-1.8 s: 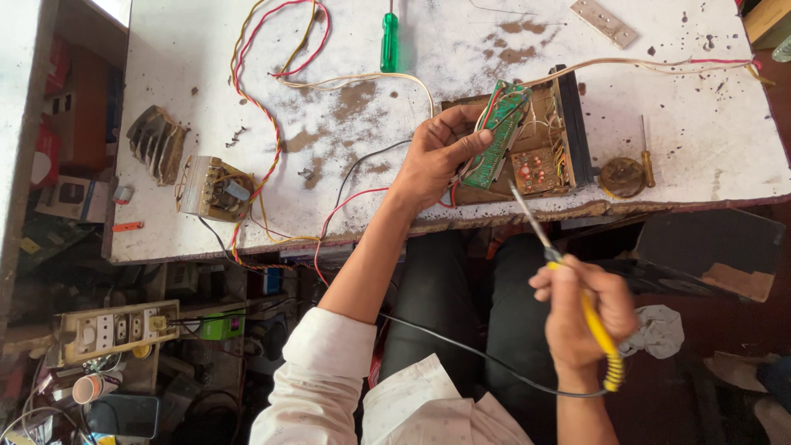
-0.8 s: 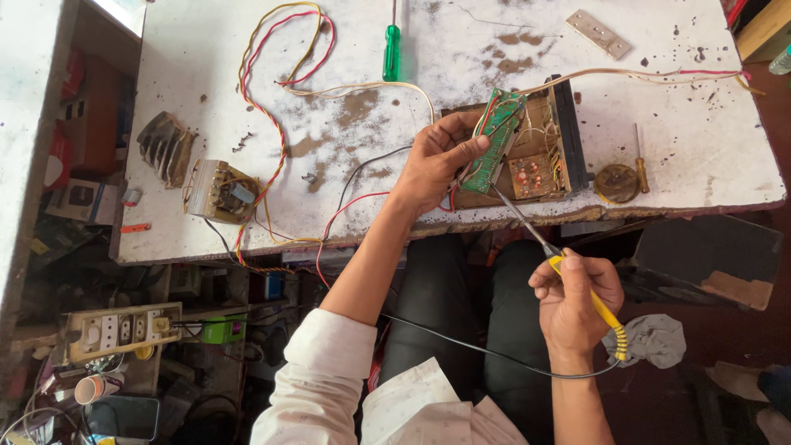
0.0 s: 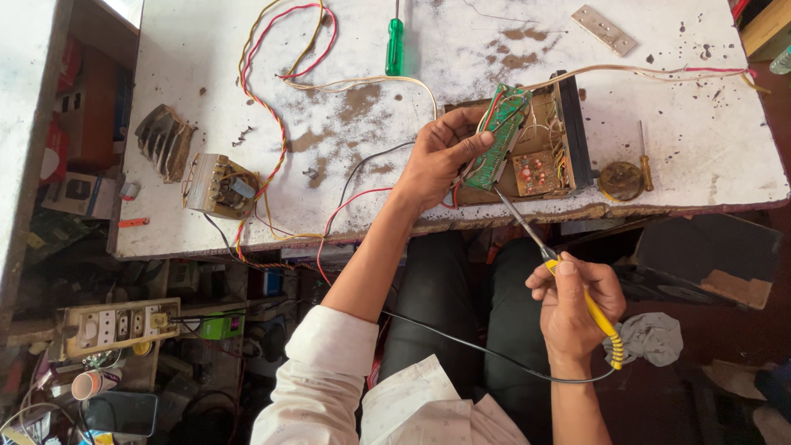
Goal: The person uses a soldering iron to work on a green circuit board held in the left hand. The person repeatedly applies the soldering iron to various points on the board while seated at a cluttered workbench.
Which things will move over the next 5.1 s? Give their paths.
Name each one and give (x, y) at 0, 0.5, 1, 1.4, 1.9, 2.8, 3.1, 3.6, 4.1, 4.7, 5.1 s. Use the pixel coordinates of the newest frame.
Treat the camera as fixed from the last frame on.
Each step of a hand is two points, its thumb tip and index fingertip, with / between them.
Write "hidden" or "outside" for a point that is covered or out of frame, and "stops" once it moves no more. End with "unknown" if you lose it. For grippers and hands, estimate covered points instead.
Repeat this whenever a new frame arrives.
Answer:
yellow-handled soldering iron: (556, 269) (557, 269) (556, 271) (557, 271) (555, 273) (702, 267) (580, 255) (570, 249) (565, 252) (663, 265) (669, 257)
right hand: (566, 265)/(565, 261) (567, 266)/(565, 262) (566, 268)/(565, 264) (567, 268)/(565, 265) (565, 268)/(564, 265) (737, 271)/(702, 265) (596, 250)/(591, 242) (587, 245)/(578, 239) (580, 244)/(573, 243) (696, 273)/(683, 273) (696, 257)/(685, 257)

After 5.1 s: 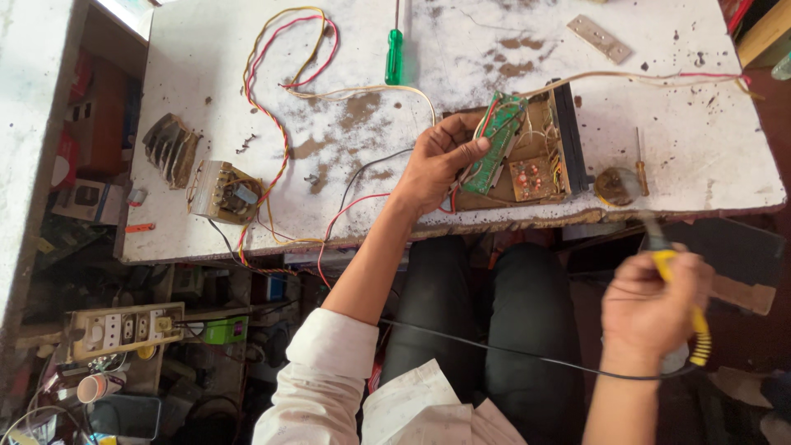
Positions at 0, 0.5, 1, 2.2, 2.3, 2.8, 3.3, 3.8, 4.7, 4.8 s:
yellow-handled soldering iron: (665, 262) (570, 251) (559, 253) (671, 291) (637, 283) (601, 276) (585, 268) (583, 262) stops
green circuit board: (494, 145) (494, 144) (494, 143) (524, 144) (505, 144) (502, 140) (506, 141) stops
left hand: (486, 143)/(494, 125) (487, 141)/(494, 124) (487, 142)/(494, 124) (524, 132)/(510, 110) (510, 131)/(494, 106) (502, 121)/(492, 95) (503, 122)/(491, 96) (504, 121)/(492, 97) (515, 134)/(520, 110) (515, 134)/(520, 110)
right hand: (691, 262)/(681, 262) (586, 244)/(581, 244) (570, 249)/(569, 245) (710, 291)/(686, 289) (667, 284)/(654, 281) (621, 275)/(611, 272) (604, 266)/(597, 260) (601, 261)/(595, 256) stops

